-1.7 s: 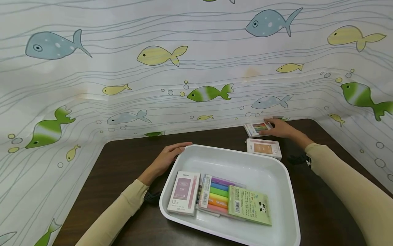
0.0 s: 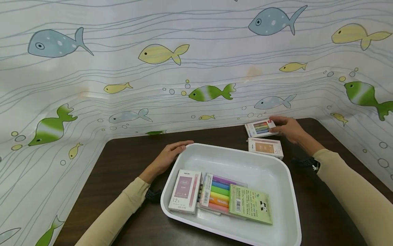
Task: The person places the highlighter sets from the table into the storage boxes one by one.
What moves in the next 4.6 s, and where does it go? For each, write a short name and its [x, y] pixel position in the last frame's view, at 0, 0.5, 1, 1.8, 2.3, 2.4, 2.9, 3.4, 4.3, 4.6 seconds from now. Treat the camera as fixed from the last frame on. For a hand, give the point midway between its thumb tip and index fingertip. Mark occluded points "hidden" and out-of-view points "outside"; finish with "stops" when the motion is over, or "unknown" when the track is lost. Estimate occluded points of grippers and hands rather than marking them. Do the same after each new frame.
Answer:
white box of multicolored highlighters: [262, 128] [264, 125] [263, 122] [244, 139] [232, 164] [231, 166] [239, 173] [240, 179] [243, 181] [243, 181]
right hand: [268, 123] [271, 119] [272, 116] [255, 132] [240, 151] [239, 154] [247, 160] [246, 169] [273, 144] [273, 144]

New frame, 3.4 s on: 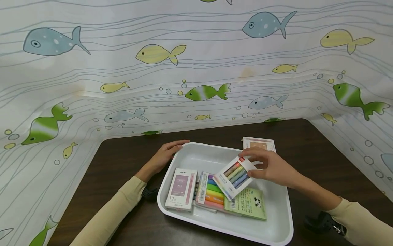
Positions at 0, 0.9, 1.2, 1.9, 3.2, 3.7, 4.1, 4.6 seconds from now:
white box with orange label: [259, 145] [259, 145] [259, 145] [261, 146] [262, 142] [260, 136] [257, 132] [247, 136]
right hand: [241, 166] [267, 143] [267, 143] [264, 147] [268, 143] [270, 137] [267, 135] [260, 136]

